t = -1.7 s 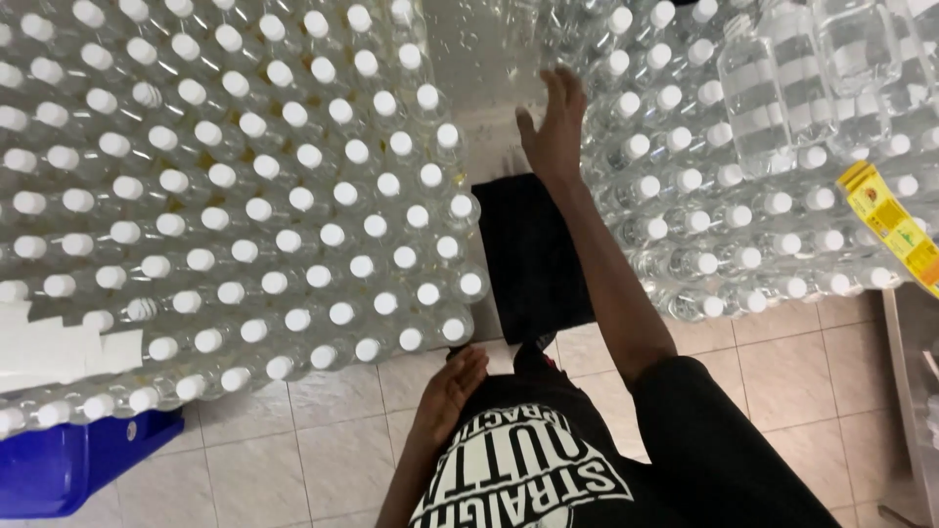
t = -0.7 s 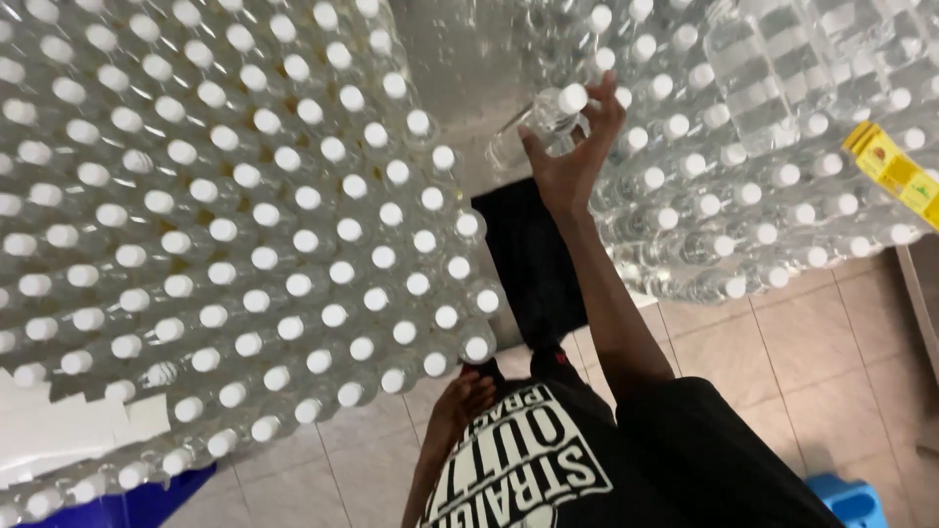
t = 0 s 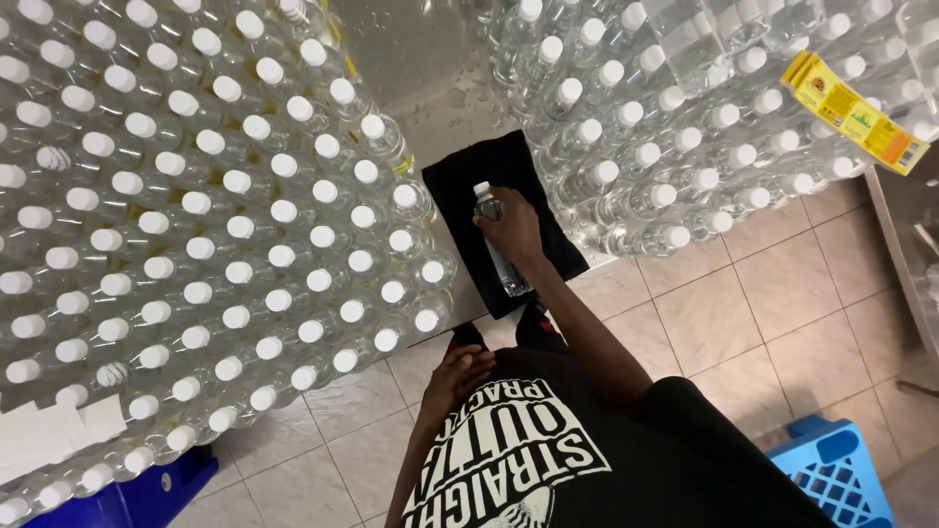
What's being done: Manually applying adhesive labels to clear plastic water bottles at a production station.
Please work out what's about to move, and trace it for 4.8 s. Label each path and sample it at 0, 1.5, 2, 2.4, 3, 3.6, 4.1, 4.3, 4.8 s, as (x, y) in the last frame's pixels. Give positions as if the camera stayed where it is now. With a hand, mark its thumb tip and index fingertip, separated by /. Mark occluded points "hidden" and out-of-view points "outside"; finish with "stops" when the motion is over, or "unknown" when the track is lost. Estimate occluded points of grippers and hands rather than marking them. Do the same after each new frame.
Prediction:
yellow adhesive label: (857, 116) (834, 111) (705, 178) (632, 243) (614, 254) (618, 257) (611, 252) (607, 256) (540, 252)
white label backing strip: hidden hidden (722, 182) (643, 248) (618, 257) (624, 260) (614, 259) (568, 268) (396, 299)
left hand: (469, 357)/(480, 347) (584, 318)/(588, 299) (656, 267)/(647, 227) (633, 260)/(618, 235) (603, 261)/(595, 250) (629, 254)/(610, 209) (618, 298)/(616, 250) (575, 283)/(581, 252) (323, 318)/(350, 318)
right hand: (472, 216)/(490, 188) (824, 116)/(832, 113) (772, 194)/(780, 170) (646, 267)/(675, 228) (657, 245)/(652, 245) (673, 260)/(672, 238) (644, 259)/(633, 252) (599, 279)/(591, 268) (604, 262)/(601, 254)

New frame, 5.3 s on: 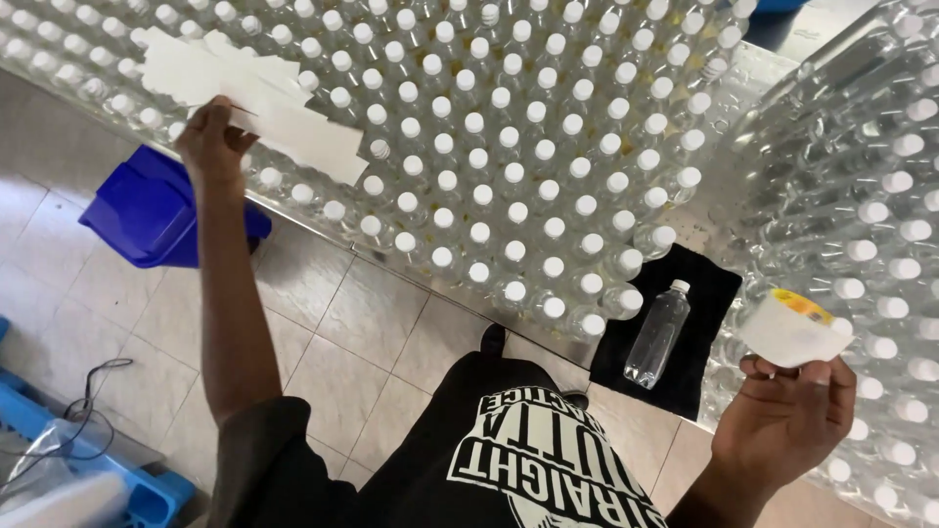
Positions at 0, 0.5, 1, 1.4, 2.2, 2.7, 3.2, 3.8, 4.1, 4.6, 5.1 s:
clear plastic water bottle with white cap: (657, 336) (657, 336) (657, 336) (657, 336) (657, 336) (657, 336) (657, 336) (677, 338) (726, 342) (720, 359) (735, 367)
yellow adhesive label: (792, 329) (781, 362) (763, 358) (731, 361) (656, 356) (654, 357) (651, 357) (664, 355) (710, 377) (753, 397) (748, 418)
white label backing strip: (282, 129) (353, 165) stops
left hand: (229, 105)/(231, 107) (388, 162)/(382, 134) (727, 384)/(727, 345) (716, 356)/(701, 336) (653, 348)/(631, 344) (647, 346)/(628, 344) (645, 347)/(626, 344) (656, 351)/(636, 344) (687, 367)/(667, 331) (751, 340)/(709, 304) (769, 377)/(739, 334)
right hand: (817, 366)/(820, 359) (813, 411)/(820, 401) (792, 413)/(783, 385) (748, 406)/(721, 385) (681, 365)/(678, 367) (680, 366)/(676, 367) (677, 366)/(674, 367) (695, 360)/(686, 362) (730, 390)/(743, 377) (749, 415)/(811, 403) (730, 411)/(772, 385)

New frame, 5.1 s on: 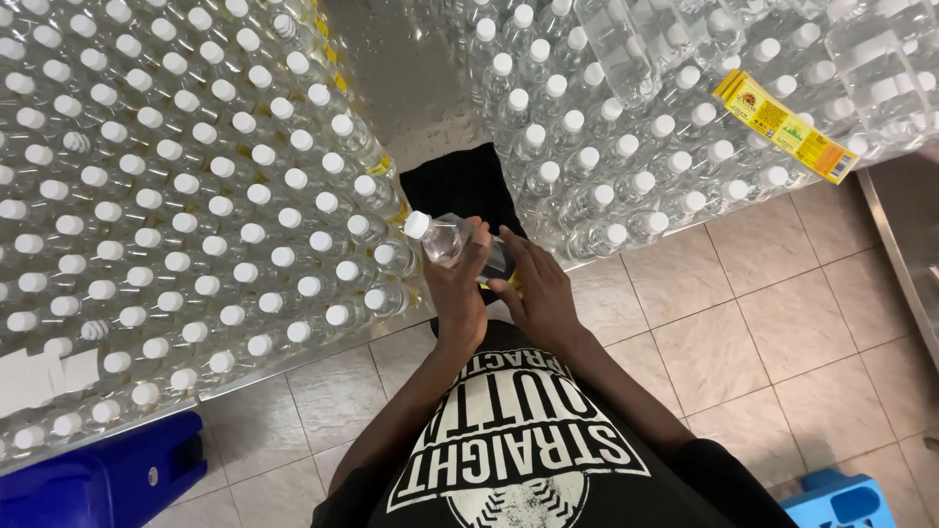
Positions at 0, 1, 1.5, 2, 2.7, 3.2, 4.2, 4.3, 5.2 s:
clear plastic water bottle with white cap: (464, 248) (606, 227) (571, 280) (557, 288) (448, 276) (427, 286) stops
yellow adhesive label: (506, 274) (536, 212) (526, 271) (512, 290) (431, 287) (414, 289) hidden hidden hidden
left hand: (483, 236)/(453, 218) (557, 281)/(536, 230) (546, 279)/(530, 238) (539, 318)/(512, 266) (465, 339)/(458, 326) (508, 343)/(507, 318) (513, 333)/(500, 293) (513, 329)/(501, 295) (529, 333)/(509, 281)
right hand: (487, 282)/(503, 233) (569, 246)/(623, 215) (525, 305)/(563, 238) (525, 324)/(543, 258) (439, 300)/(460, 254) (418, 313)/(441, 268) (441, 309)/(421, 253) (437, 307)/(423, 255) (447, 241)/(441, 208)

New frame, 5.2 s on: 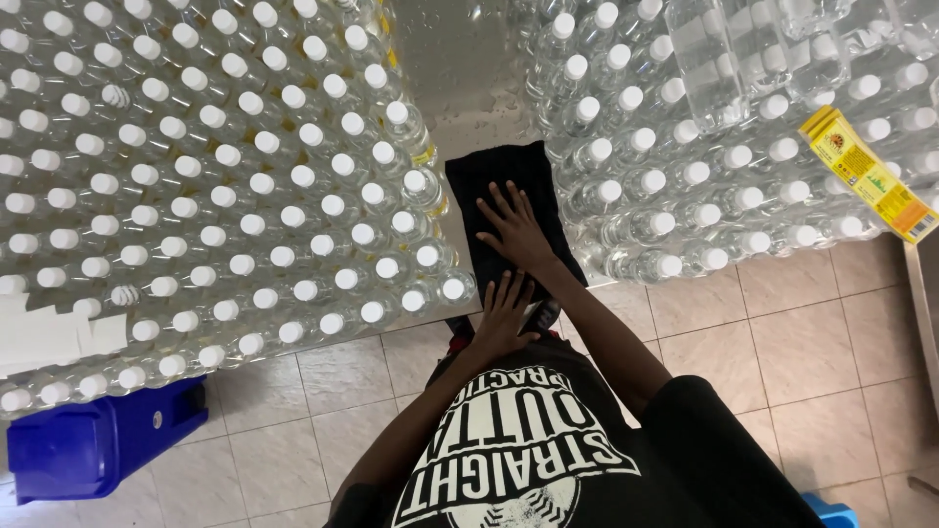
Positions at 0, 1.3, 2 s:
left hand: (548, 337)/(533, 281) (527, 381)/(552, 377) (542, 411)/(567, 406)
right hand: (475, 232)/(474, 198) (630, 473)/(571, 455) outside/(567, 494)

